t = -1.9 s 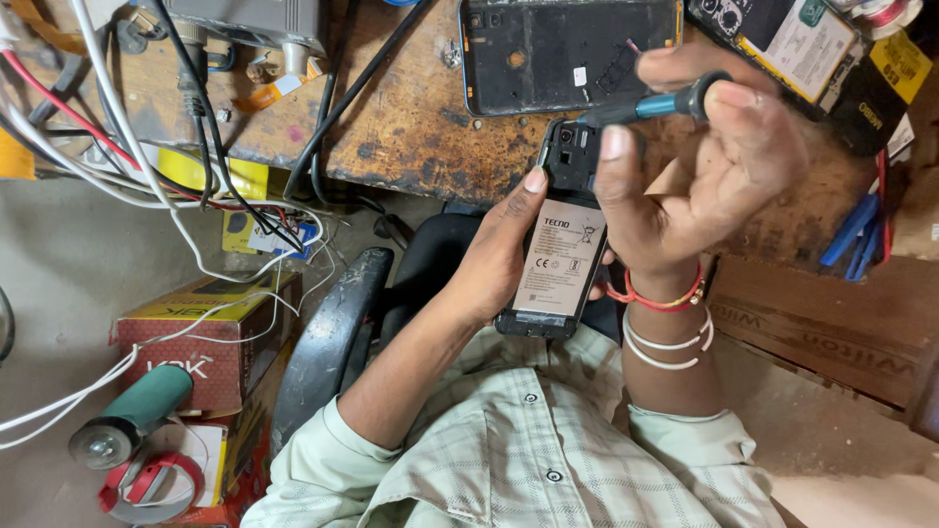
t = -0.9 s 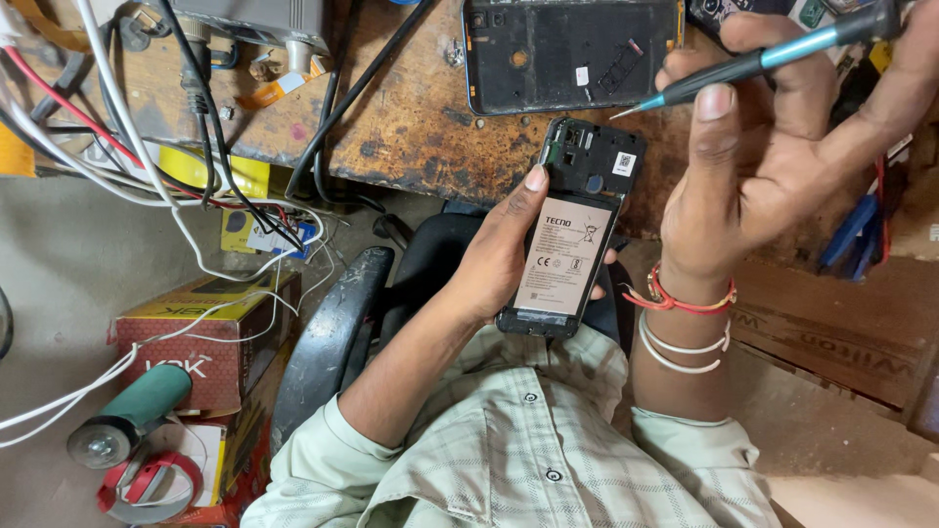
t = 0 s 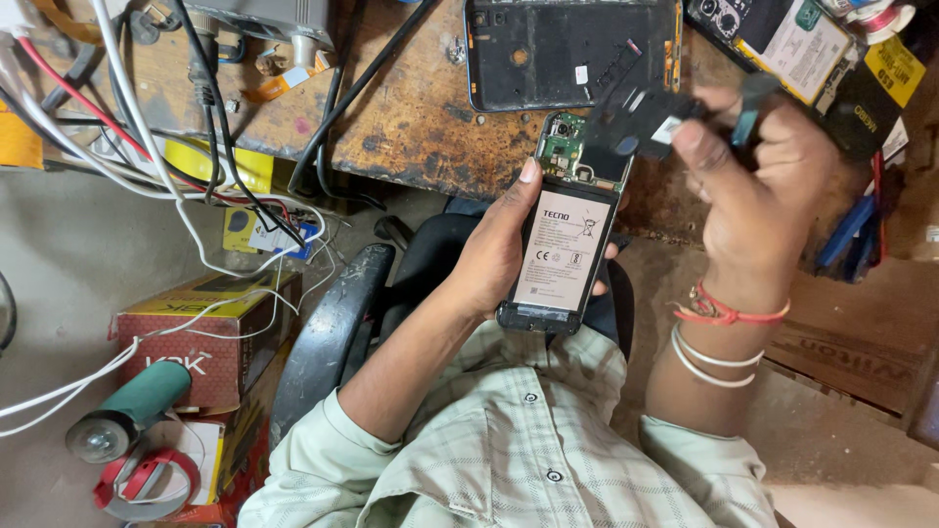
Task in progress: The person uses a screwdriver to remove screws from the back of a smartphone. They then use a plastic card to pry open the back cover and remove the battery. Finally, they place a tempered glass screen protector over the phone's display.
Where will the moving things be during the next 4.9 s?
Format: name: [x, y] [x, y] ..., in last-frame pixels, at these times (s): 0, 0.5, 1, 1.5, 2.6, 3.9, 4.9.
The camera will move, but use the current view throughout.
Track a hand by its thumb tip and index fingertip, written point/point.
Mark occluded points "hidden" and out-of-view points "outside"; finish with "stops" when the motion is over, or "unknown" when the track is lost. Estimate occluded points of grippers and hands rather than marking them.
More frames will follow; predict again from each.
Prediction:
blue and black screwdriver: [748, 117] [647, 147] [584, 158] [696, 49] [726, 181] [760, 211] [707, 217]
black plastic motherboard cover: [640, 129] [642, 46] stops
left hand: [526, 164]/[596, 184] [523, 165]/[594, 185] [521, 164]/[587, 183] [482, 163]/[591, 166] [482, 162]/[589, 173] [485, 160]/[591, 177] [495, 158]/[596, 179]
right hand: [692, 136]/[709, 103] [611, 145]/[624, 125] [581, 155]/[586, 128] [655, 52]/[673, 39] [735, 193]/[714, 173] [715, 232]/[728, 196] [675, 234]/[700, 197]

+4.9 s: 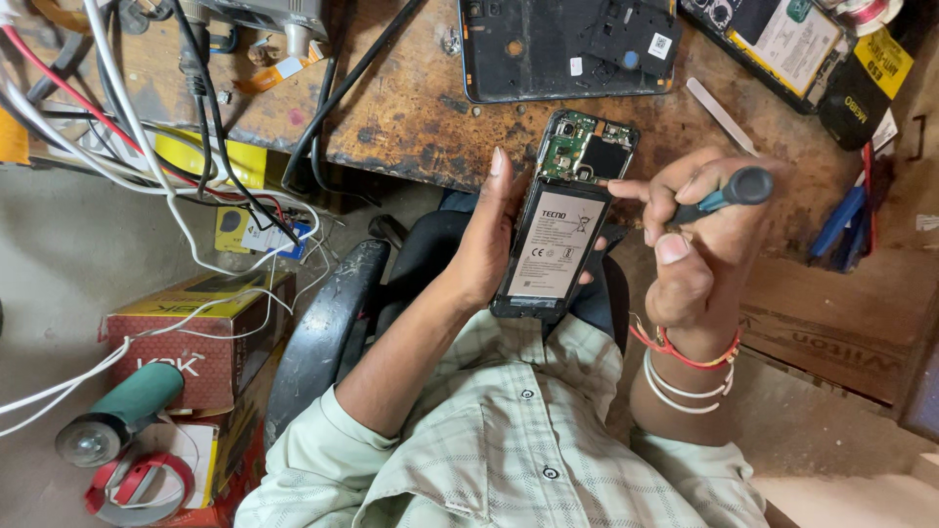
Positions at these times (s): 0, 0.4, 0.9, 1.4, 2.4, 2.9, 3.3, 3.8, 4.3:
Tecno smartphone: [565, 217] [568, 218] [568, 218] [567, 217] [577, 233] [558, 214] [550, 209] stops
blue and black screwdriver: [713, 202] [759, 200] [814, 223] [773, 243] hidden [853, 200] stops
black and yellow tempered glass card: [869, 85] [869, 85] [869, 85] [869, 85] [869, 85] [869, 85] [869, 85] [892, 82] [903, 251]
left hand: [492, 153]/[593, 174] [493, 156]/[592, 173] [489, 160]/[588, 174] [492, 160]/[591, 173] [522, 170]/[607, 193] [494, 157]/[595, 155] [491, 159]/[589, 149] [481, 155]/[582, 141] [484, 153]/[582, 143]
right hand: [674, 227]/[698, 190] [713, 221]/[729, 188] [789, 225]/[788, 200] [707, 232]/[735, 219] [764, 212]/[768, 189] [796, 217]/[822, 197] [820, 163]/[876, 148] [868, 124]/[912, 115] [850, 247]/[864, 215]

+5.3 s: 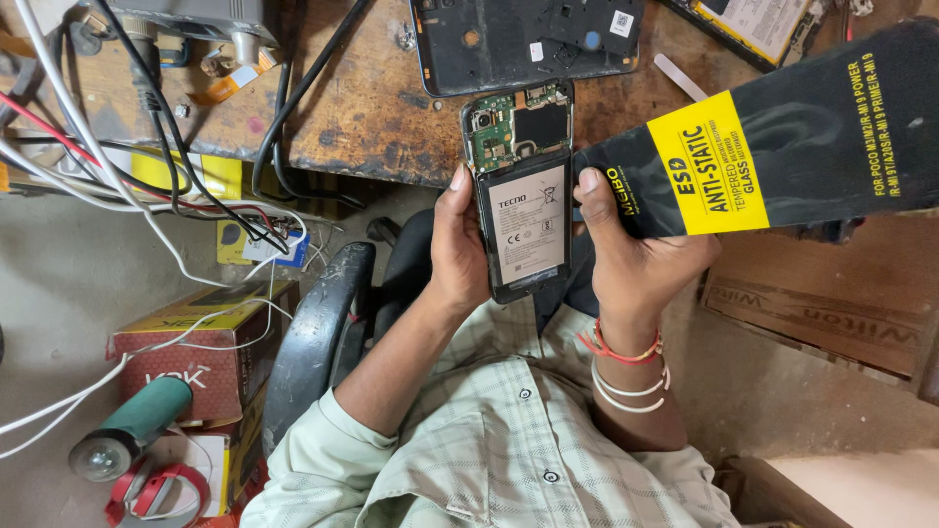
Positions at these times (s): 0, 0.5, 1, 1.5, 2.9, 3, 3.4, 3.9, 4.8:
Tecno smartphone: [522, 192] [522, 191] [523, 190] [518, 196] [512, 192] [512, 191] [514, 192] [505, 183] [549, 256]
white Tecno phone battery: [528, 224] [530, 223] [531, 222] [525, 229] [518, 227] [518, 224] [519, 228] [515, 217] [555, 257]
black and yellow tempered glass card: [763, 150] [759, 155] [750, 156] [740, 151] [720, 226] [712, 232] [724, 202] [781, 250] [728, 113]
left hand: [455, 171]/[535, 149] [458, 176]/[517, 162] [461, 178]/[519, 167] [454, 181]/[506, 167] [438, 162]/[540, 135] [440, 164]/[540, 136] [445, 169]/[539, 139] [423, 158]/[529, 128] [519, 227]/[569, 179]
right hand: [596, 172]/[612, 173] [590, 170]/[608, 168] [586, 169]/[613, 159] [582, 181]/[608, 172] [581, 256]/[600, 242] [584, 248]/[609, 231] [581, 218]/[604, 204] [631, 230]/[644, 226] [602, 208]/[629, 174]

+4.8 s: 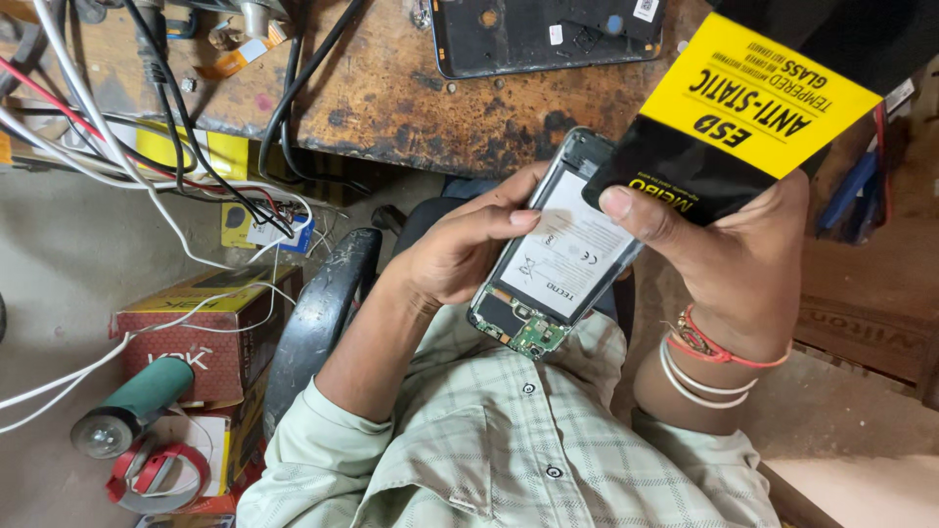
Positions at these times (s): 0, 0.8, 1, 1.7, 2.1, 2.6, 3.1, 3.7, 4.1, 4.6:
Tecno smartphone: [560, 245] [524, 174] [522, 171] [521, 169] [518, 175] [521, 166] [524, 171] [523, 181] stops
white Tecno phone battery: [566, 246] [524, 170] [522, 167] [523, 170] [518, 173] [524, 166] [527, 170] [524, 182] stops
black and yellow tempered glass card: [763, 91] [772, 212] [762, 223] [747, 216] [746, 209] [695, 236] [734, 147] [743, 196] [754, 191] [763, 136]
left hand: [531, 214]/[583, 167] [438, 125]/[494, 68] [435, 127]/[490, 66] [437, 142]/[500, 74] [437, 131]/[550, 116] [443, 137]/[549, 112] [444, 134]/[556, 113] [446, 129]/[557, 117] [452, 133]/[543, 107] [484, 190]/[484, 52]
right hand: [618, 195]/[648, 160] [611, 219]/[632, 218] [608, 232]/[625, 229] [599, 225]/[621, 216] [594, 230]/[615, 222] [590, 210]/[621, 201] [591, 208]/[602, 194] [593, 219]/[611, 199] [610, 216]/[629, 196] [646, 205]/[674, 183]

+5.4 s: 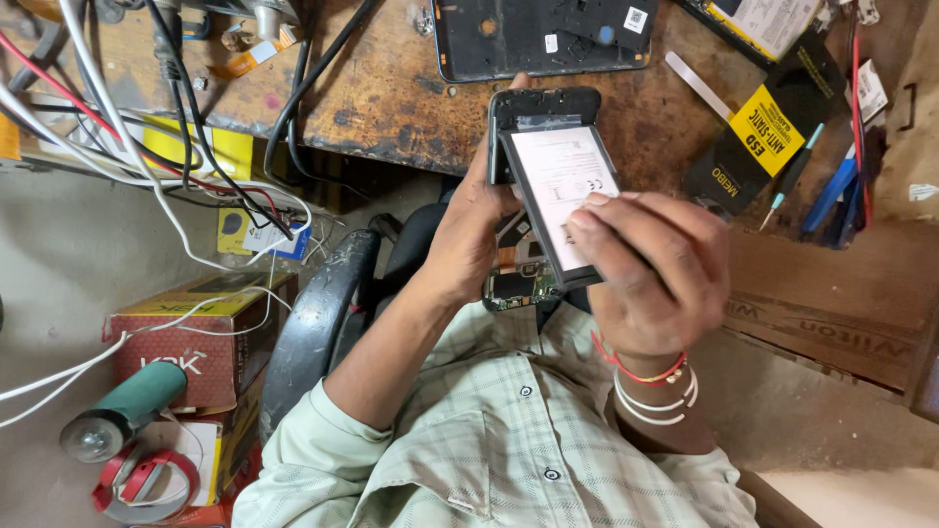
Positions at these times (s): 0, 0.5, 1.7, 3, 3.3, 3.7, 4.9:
Tecno smartphone: [531, 198] [506, 179] [493, 178] [517, 193] [533, 198] [536, 210] [517, 195]
white Tecno phone battery: [569, 201] [747, 66] [571, 16] [579, 36] stops
left hand: [521, 195]/[518, 85] [455, 152]/[494, 63] [408, 122]/[523, 103] [445, 141]/[542, 119] [472, 180]/[522, 94] [495, 206]/[527, 103] [465, 190]/[488, 72]
right hand: [573, 224]/[579, 219] [769, 63]/[834, 37] [603, 1]/outside [635, 240]/[656, 190] [488, 247]/[562, 156] [494, 247]/[557, 168] [512, 309]/[560, 239]

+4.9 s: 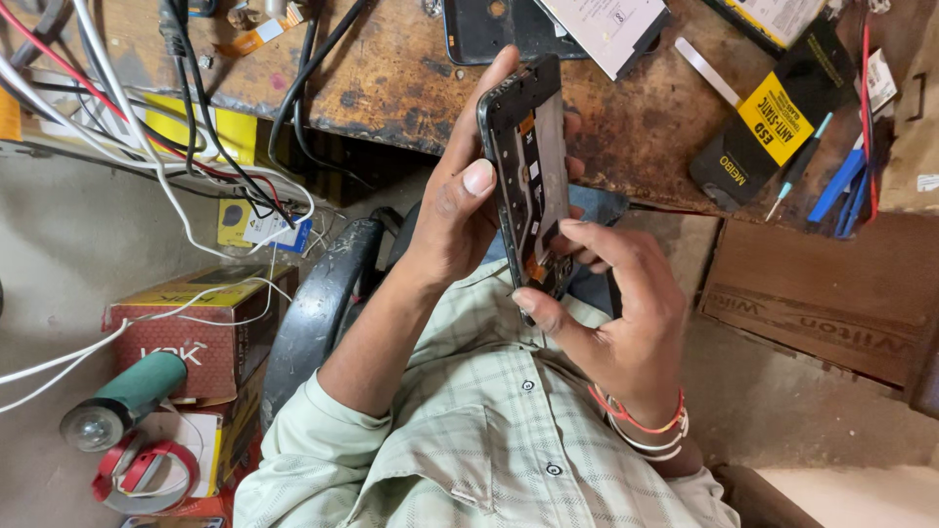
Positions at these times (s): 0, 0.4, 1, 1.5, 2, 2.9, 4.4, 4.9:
Tecno smartphone: [533, 183] [537, 195] [563, 268] [544, 255] [571, 225] [592, 241] [609, 227] [602, 226]
left hand: [484, 174]/[505, 62] [493, 168]/[517, 61] [545, 212]/[598, 119] [508, 193]/[590, 140] [566, 244]/[563, 126] [598, 291]/[606, 181] [598, 245]/[530, 110] [516, 160]/[596, 161]
right hand: [524, 299]/[574, 229] [568, 277]/[580, 257] [710, 52]/[699, 45] [599, 93]/[591, 57] [545, 285]/[596, 190] [580, 305]/[611, 215] [650, 253]/[630, 218] [666, 229]/[645, 223]

